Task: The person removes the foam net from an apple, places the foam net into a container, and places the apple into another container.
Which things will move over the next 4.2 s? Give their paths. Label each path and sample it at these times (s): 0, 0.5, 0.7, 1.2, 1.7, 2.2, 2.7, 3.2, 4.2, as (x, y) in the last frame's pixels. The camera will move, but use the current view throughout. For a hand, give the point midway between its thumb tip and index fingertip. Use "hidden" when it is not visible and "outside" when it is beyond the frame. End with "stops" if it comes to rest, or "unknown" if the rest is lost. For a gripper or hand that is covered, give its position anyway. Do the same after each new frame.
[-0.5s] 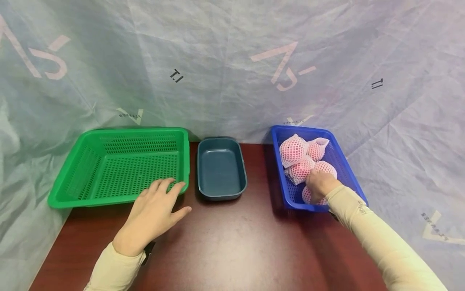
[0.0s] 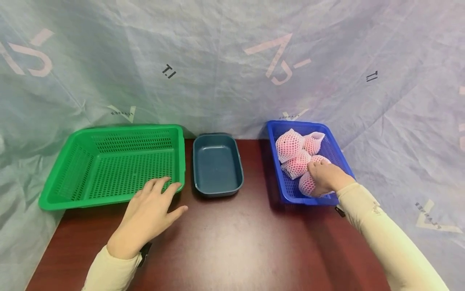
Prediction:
red apple: (310, 185) (306, 175) (296, 175) (265, 179) (248, 185) (236, 187) (224, 191) (217, 195) (204, 195)
white foam net: (310, 185) (306, 175) (296, 175) (265, 179) (248, 185) (237, 187) (226, 191) (219, 195) (209, 195)
left hand: (183, 197) (183, 197) (182, 197) (181, 194) (193, 195) (203, 196) (207, 196) (207, 197) (201, 197)
right hand: (313, 184) (310, 176) (299, 175) (269, 179) (252, 184) (240, 188) (229, 192) (221, 195) (224, 191)

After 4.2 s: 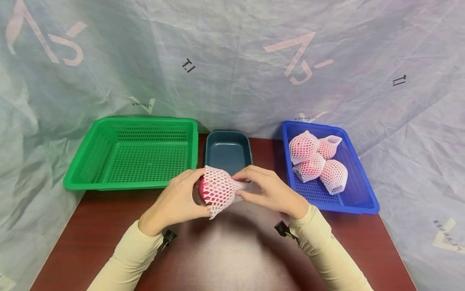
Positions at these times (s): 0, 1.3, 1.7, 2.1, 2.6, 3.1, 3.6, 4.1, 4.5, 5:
red apple: (216, 190) (191, 185) (187, 187) (183, 189) (181, 191) (183, 193) (184, 194) (186, 193) (179, 179) (173, 146)
white foam net: (221, 191) (232, 169) (228, 146) (225, 142) (224, 144) (226, 146) stops
left hand: (213, 192) (191, 185) (187, 188) (183, 189) (182, 190) (183, 192) (184, 193) (186, 193) (179, 179) (173, 146)
right hand: (235, 188) (251, 166) (240, 142) (236, 138) (235, 140) (238, 138) (245, 155) (254, 175) (256, 181) (256, 192)

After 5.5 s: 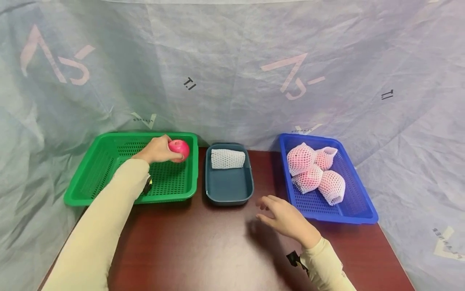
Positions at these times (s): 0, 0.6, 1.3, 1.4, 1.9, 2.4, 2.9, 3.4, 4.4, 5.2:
red-yellow apple: (331, 186) (331, 186) (331, 186) (331, 186) (331, 186) (331, 186) (331, 186) (331, 186) (331, 186) (318, 179)
white foam net: (331, 187) (331, 187) (331, 187) (331, 187) (331, 187) (331, 187) (331, 187) (331, 187) (331, 188) (316, 180)
left hand: (177, 150) (178, 159) (194, 168) (196, 178) (198, 212) (198, 214) (192, 215) (190, 219) (185, 223) (195, 224)
right hand: (258, 212) (256, 221) (257, 219) (258, 220) (258, 221) (271, 207) (312, 171) (334, 173) (332, 178) (320, 173)

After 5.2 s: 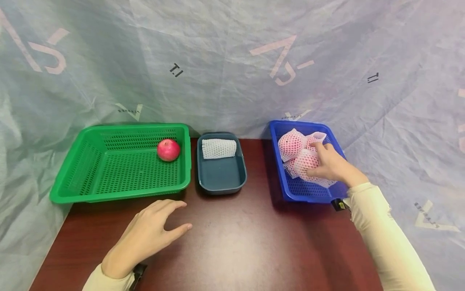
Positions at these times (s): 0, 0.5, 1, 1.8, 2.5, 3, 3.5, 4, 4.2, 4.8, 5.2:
red-yellow apple: (309, 164) (282, 180) (264, 194) (237, 196) (228, 198) (221, 195) (214, 192) (202, 187) (195, 190) (190, 191) (184, 192)
white foam net: (307, 165) (279, 180) (260, 194) (233, 197) (225, 199) (230, 196) (225, 193) (234, 189) (233, 179) (221, 154) (220, 156)
left hand: (188, 216) (192, 210) (204, 203) (221, 201) (220, 202) (213, 197) (209, 195) (197, 192) (190, 192) (185, 195) (179, 196)
right hand: (311, 159) (278, 176) (257, 190) (233, 192) (224, 197) (230, 192) (238, 190) (249, 186) (248, 173) (229, 150) (230, 150)

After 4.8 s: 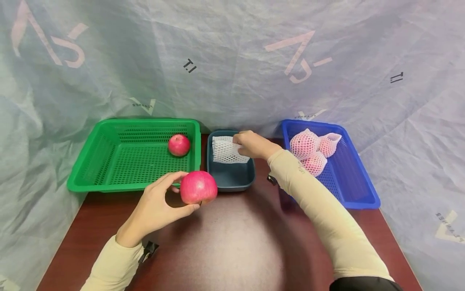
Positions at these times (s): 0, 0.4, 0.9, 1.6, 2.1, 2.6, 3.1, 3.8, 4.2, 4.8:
red-yellow apple: (198, 188) (193, 189) (194, 187) (197, 187) (196, 184) (178, 156) (179, 164) stops
white foam net: (230, 152) (230, 154) (230, 157) (230, 175) stops
left hand: (193, 191) (188, 192) (189, 190) (192, 190) (191, 185) (174, 158) (173, 163) (179, 163) (184, 182) (195, 205)
right hand: (239, 148) (240, 148) (236, 146) (251, 174) (258, 193) (260, 197) (259, 201) (261, 201) (264, 201) (271, 200)

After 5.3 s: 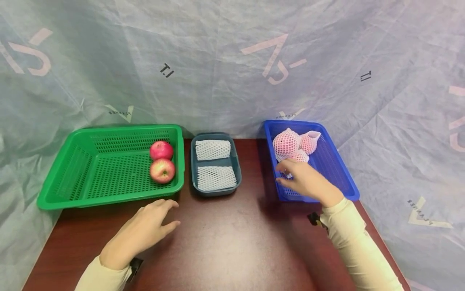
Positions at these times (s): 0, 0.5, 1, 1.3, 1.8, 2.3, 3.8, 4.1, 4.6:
apple in white foam net: (296, 158) (296, 158) (292, 165) (293, 165) (296, 165) (305, 170) (310, 173) (292, 174) (260, 179)
left hand: (178, 215) (176, 221) (175, 224) (175, 226) (177, 227) (180, 228) (184, 227) (186, 227) (191, 225)
right hand: (278, 176) (300, 155) (297, 158) (291, 161) (298, 162) (308, 166) (313, 173) (294, 171) (262, 175)

